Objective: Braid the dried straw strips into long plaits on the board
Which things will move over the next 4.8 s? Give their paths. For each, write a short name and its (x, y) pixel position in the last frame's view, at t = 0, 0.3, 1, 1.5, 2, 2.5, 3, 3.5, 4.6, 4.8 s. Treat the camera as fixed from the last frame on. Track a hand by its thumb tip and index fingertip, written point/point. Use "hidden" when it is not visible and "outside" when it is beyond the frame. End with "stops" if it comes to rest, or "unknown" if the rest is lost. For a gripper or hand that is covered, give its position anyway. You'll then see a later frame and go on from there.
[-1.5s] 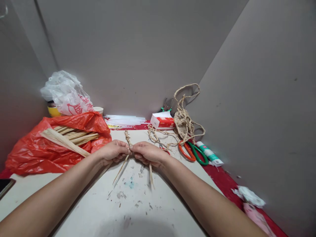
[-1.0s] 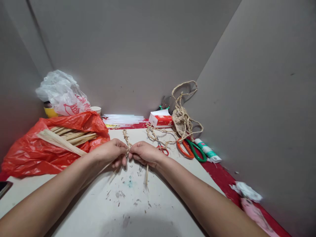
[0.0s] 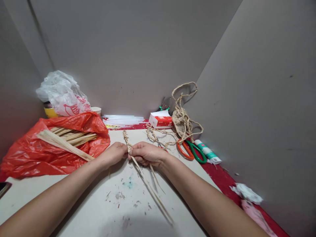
left hand: (129, 150)/(127, 157) (129, 152)/(128, 158) (132, 153)/(126, 158) (133, 152)/(126, 154) (131, 152)/(127, 153) (130, 154)/(128, 159) (134, 160)/(131, 161) (128, 152)/(126, 157) (130, 155)/(123, 157) (131, 153)/(124, 157)
right hand: (130, 155)/(131, 158) (132, 158)/(133, 162) (134, 158)/(137, 166) (134, 153)/(141, 162) (128, 148)/(133, 156) (130, 152)/(130, 155) (128, 154)/(133, 155) (130, 156)/(130, 160) (128, 163)/(130, 169) (127, 164)/(129, 170)

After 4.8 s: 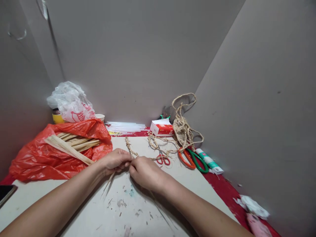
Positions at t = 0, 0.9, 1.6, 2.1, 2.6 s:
left hand: (134, 160)/(127, 163) (134, 162)/(130, 165) (125, 178)/(125, 173) (128, 158)/(128, 166) (132, 162)/(131, 169)
right hand: (130, 171)/(131, 176) (131, 159)/(135, 165) (128, 165)/(133, 166) (129, 165)/(130, 169) (130, 167)/(132, 173)

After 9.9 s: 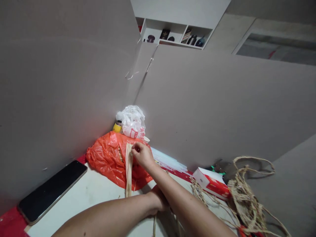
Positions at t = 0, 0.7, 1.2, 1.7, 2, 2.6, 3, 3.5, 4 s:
braided straw plait: hidden hidden (172, 209) (176, 207) (178, 206) (182, 203) (176, 194) (177, 192) (180, 193)
wide dried husk strip: (129, 168) (129, 170) (131, 160) (133, 159) (134, 160) (171, 173) outside outside outside
right hand: (134, 150)/(132, 150) (129, 147)/(130, 149) (135, 142)/(136, 141) (139, 139)/(139, 142) (140, 139)/(140, 139) (171, 129)/(171, 130) (178, 214)/(182, 218) (179, 210)/(184, 217) (182, 216)/(186, 222)

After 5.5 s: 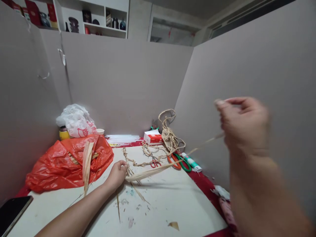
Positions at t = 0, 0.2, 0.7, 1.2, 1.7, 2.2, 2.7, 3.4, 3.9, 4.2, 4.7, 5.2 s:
wide dried husk strip: (151, 172) (150, 208) (146, 193) (86, 173) stops
narrow dried husk strip: (205, 144) (199, 148) (150, 163) (106, 176) (158, 190) hidden hidden hidden (150, 183) (147, 201) (132, 197) (128, 200)
right hand: (177, 132)/(178, 135) (154, 161)/(156, 161) (132, 189)/(135, 194) (95, 138)/(93, 145) (132, 161)/(137, 163) (128, 165)/(132, 168) (133, 165)/(132, 168) (133, 167)/(134, 170) (134, 169)/(133, 171) (131, 168)/(132, 172) (133, 160)/(135, 168) (128, 163)/(131, 170)

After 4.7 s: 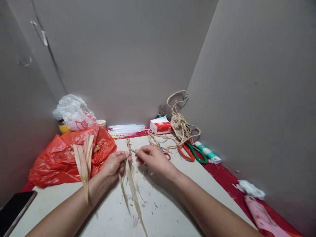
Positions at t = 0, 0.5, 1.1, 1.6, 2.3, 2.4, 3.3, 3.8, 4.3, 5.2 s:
braided straw plait: (130, 152) (131, 153) (133, 154) (132, 155) (131, 157) (132, 156) (131, 157) (131, 157) (132, 157) (133, 158)
narrow dried husk strip: (134, 194) (129, 197) (128, 204) (127, 204) (111, 205) (108, 202) (115, 207) (111, 205) (104, 205) (136, 213)
left hand: (131, 155)/(129, 159) (133, 158)/(131, 159) (133, 159)/(134, 160) (136, 166)/(136, 158) (136, 162)/(134, 168) (134, 164)/(134, 167) (134, 164)/(133, 165) (134, 161)/(133, 160) (136, 165)/(137, 163) (141, 177)/(143, 170)
right hand: (135, 154)/(137, 163) (129, 157)/(132, 165) (133, 160)/(132, 164) (132, 162)/(137, 166) (133, 164)/(135, 168) (134, 166)/(137, 169) (135, 175)/(134, 179) (135, 155)/(138, 163) (134, 164)/(137, 170) (133, 170)/(136, 176)

